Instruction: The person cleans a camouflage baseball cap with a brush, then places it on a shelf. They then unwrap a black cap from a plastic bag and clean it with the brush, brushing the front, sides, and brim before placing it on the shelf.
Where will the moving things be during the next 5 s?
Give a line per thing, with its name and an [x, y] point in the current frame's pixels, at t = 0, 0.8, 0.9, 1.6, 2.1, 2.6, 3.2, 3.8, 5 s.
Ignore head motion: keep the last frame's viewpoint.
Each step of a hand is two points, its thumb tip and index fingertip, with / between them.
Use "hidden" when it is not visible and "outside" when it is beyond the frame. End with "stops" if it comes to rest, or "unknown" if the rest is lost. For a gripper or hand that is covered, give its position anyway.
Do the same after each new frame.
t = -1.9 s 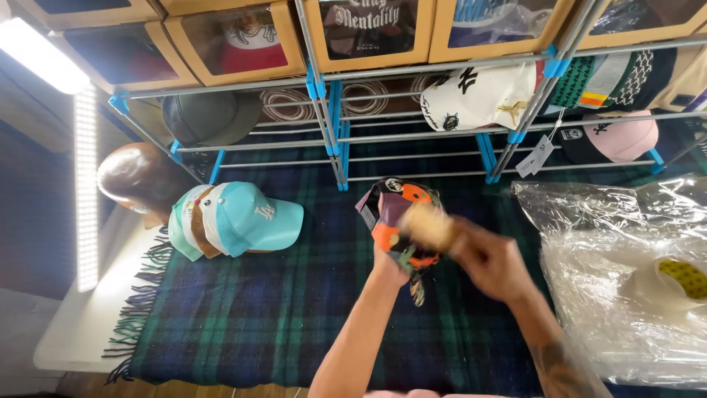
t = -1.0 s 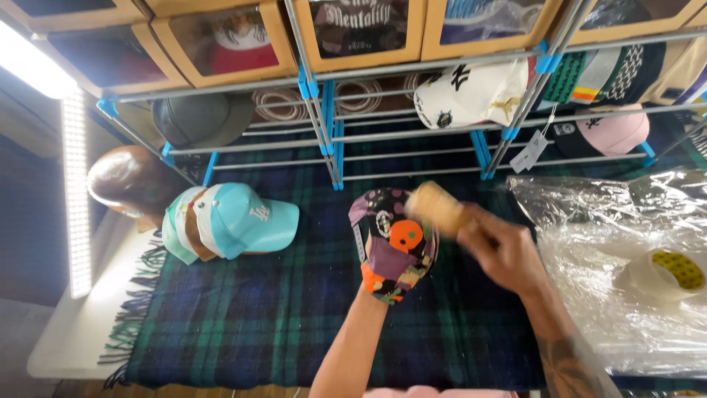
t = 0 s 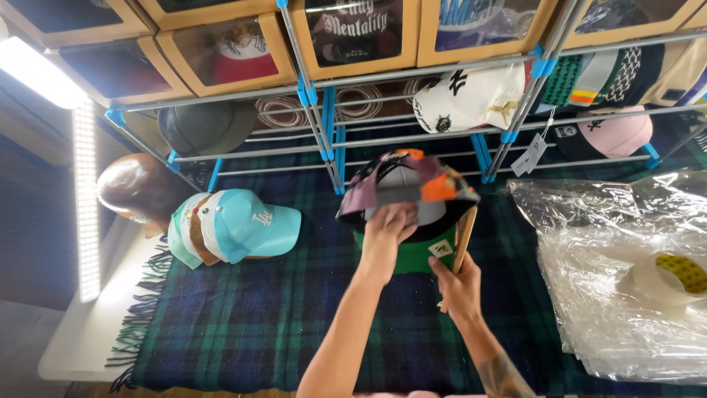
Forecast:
camouflage baseball cap with skull logo: [409, 208] [408, 207] [402, 206] [425, 212] [430, 221] [408, 226] [390, 207] [411, 187] [429, 201]
wooden hand brush: [463, 243] [409, 262] [423, 249] [409, 250] [441, 249] [425, 276] [416, 286] [407, 217] [429, 251]
left hand: [411, 215]/[410, 201] [390, 246]/[397, 237] [382, 246]/[390, 241] [398, 264]/[401, 252] [384, 255]/[390, 247] [393, 243]/[402, 218] [379, 258]/[409, 225] [370, 208]/[382, 195] [423, 189]/[425, 184]
right hand: [430, 260]/[439, 265] [416, 272]/[417, 245] [427, 268]/[433, 238] [414, 249]/[412, 229] [436, 252]/[440, 241] [421, 244]/[407, 238] [409, 244]/[399, 248] [404, 233]/[410, 224] [433, 252]/[424, 239]

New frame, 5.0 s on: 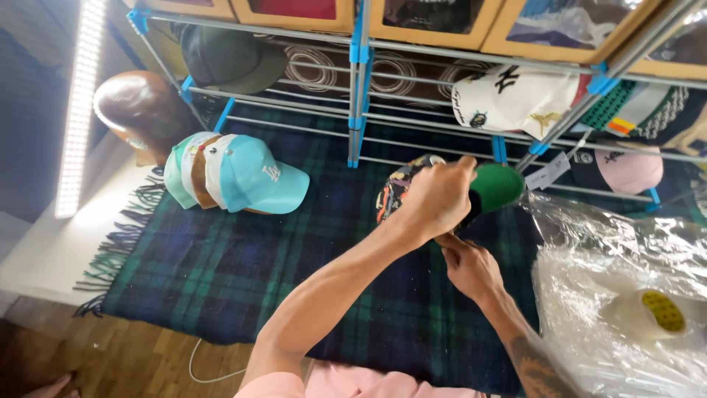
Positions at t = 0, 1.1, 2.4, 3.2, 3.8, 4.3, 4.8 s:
camouflage baseball cap with skull logo: [470, 190] [459, 204] [448, 226] [432, 221] [449, 213] [449, 224] [461, 228]
wooden hand brush: [447, 240] [477, 246] [440, 250] [436, 253] [397, 250] [435, 232] [407, 263]
left hand: [468, 176]/[470, 172] [405, 246]/[409, 236] [435, 272]/[434, 259] [420, 273]/[419, 261] [427, 176]/[421, 179] [452, 187]/[445, 187] [459, 195]/[451, 195]
right hand: [452, 242]/[445, 227] [481, 211]/[472, 205] [441, 249]/[437, 245] [431, 234]/[422, 224] [401, 245]/[390, 244] [432, 251]/[436, 228] [403, 262]/[411, 245]

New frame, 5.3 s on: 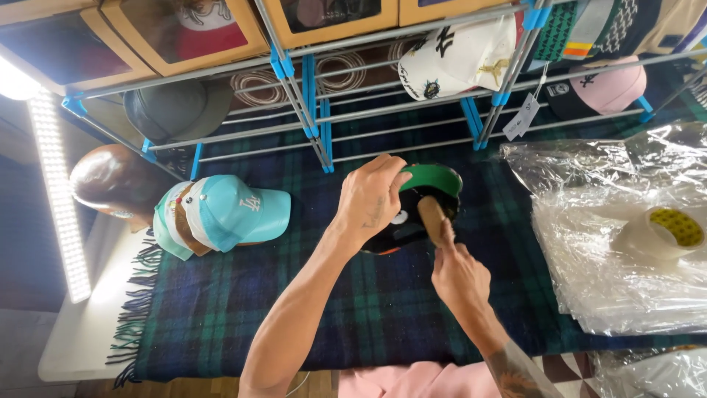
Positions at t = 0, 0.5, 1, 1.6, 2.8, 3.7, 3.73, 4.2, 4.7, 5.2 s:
camouflage baseball cap with skull logo: [414, 207] [430, 207] [405, 198] [396, 207] [394, 206] [394, 199] [393, 201] [387, 203] [397, 205] [406, 214]
wooden hand brush: [436, 226] [397, 276] [425, 242] [442, 232] [461, 215] [450, 206] [461, 201] [501, 234] [503, 257] [503, 257]
left hand: [408, 170]/[400, 178] [412, 174]/[408, 179] [362, 186]/[365, 183] [424, 257]/[412, 239] [360, 229]/[390, 226] [376, 231]/[381, 252] [374, 232]/[378, 254] [361, 238]/[368, 260] [373, 241]/[381, 261] [379, 189]/[382, 152]
right hand: [433, 254]/[438, 235] [390, 256]/[383, 246] [418, 251]/[421, 239] [444, 261]/[458, 228] [439, 230]/[457, 217] [446, 229]/[459, 196] [456, 223]/[473, 191] [497, 252]/[508, 232] [429, 255]/[431, 239] [422, 257]/[417, 244]

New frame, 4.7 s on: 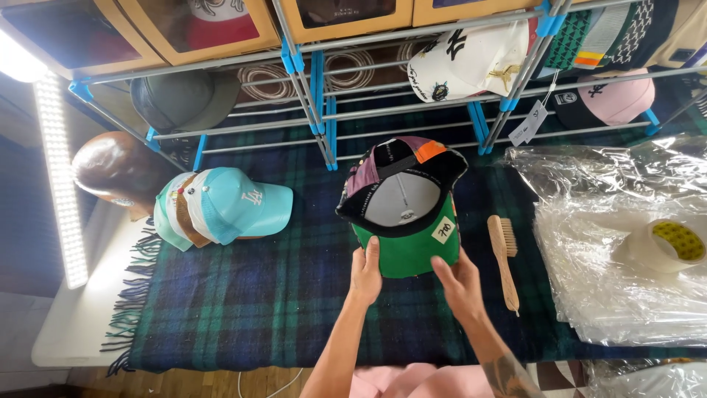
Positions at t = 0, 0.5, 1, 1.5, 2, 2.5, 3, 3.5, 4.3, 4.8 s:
camouflage baseball cap with skull logo: [403, 206] [412, 215] [407, 212] [397, 209] [417, 232] [412, 223] [409, 220] [406, 221] [415, 217] [410, 224]
left hand: [376, 241]/[383, 261] [386, 189]/[392, 151] [411, 226]/[416, 203] [368, 213]/[377, 207] [370, 195]/[385, 203] [366, 201]/[388, 208] [370, 217]/[391, 217] [366, 218]/[387, 218] [386, 244]/[389, 225] [367, 233]/[364, 227]
right hand: [434, 257]/[436, 242] [425, 259]/[421, 246] [427, 251]/[422, 246] [479, 219]/[468, 193] [468, 183]/[457, 195] [475, 188]/[448, 198] [451, 209]/[443, 218] [455, 206]/[441, 214] [470, 211]/[452, 203] [450, 239]/[439, 221]

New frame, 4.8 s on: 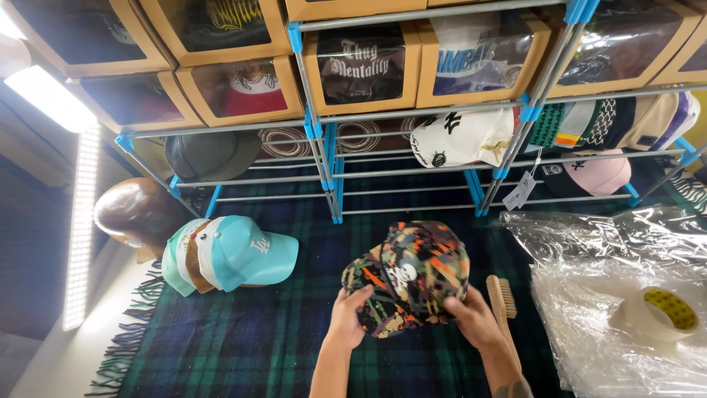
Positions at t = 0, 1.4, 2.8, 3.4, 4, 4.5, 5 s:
camouflage baseball cap with skull logo: [411, 276] [441, 143] [444, 140] stops
clear plastic bag: [603, 238] [603, 238] [603, 238] [603, 238] [631, 239] [477, 275] [398, 304]
left hand: [369, 284]/[366, 278] [404, 134]/[398, 133] [416, 138]/[402, 142] [475, 216]/[470, 219] [525, 235]/[526, 225] [414, 337]/[411, 327] [336, 373]/[350, 374]
right hand: [448, 293]/[438, 275] [484, 110]/[492, 106] [489, 120]/[493, 124] [534, 203]/[531, 199] outside [567, 256]/[573, 251] [440, 240]/[437, 244]

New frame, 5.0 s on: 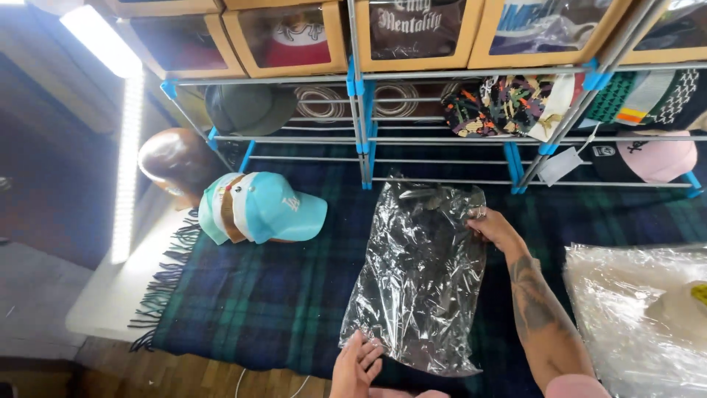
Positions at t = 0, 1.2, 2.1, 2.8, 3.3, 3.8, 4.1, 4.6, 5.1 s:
clear plastic bag: [420, 276] [430, 283] [431, 284] [429, 278] [432, 278] [435, 268] [434, 266] stops
left hand: [355, 333]/[367, 337] [374, 233]/[369, 245] [490, 235]/[486, 237] [484, 238]/[494, 237] [408, 234]/[402, 215] [397, 294]/[384, 270] [385, 295]/[362, 280] unknown
right hand: [468, 218]/[465, 222] [503, 329]/[509, 357] unknown

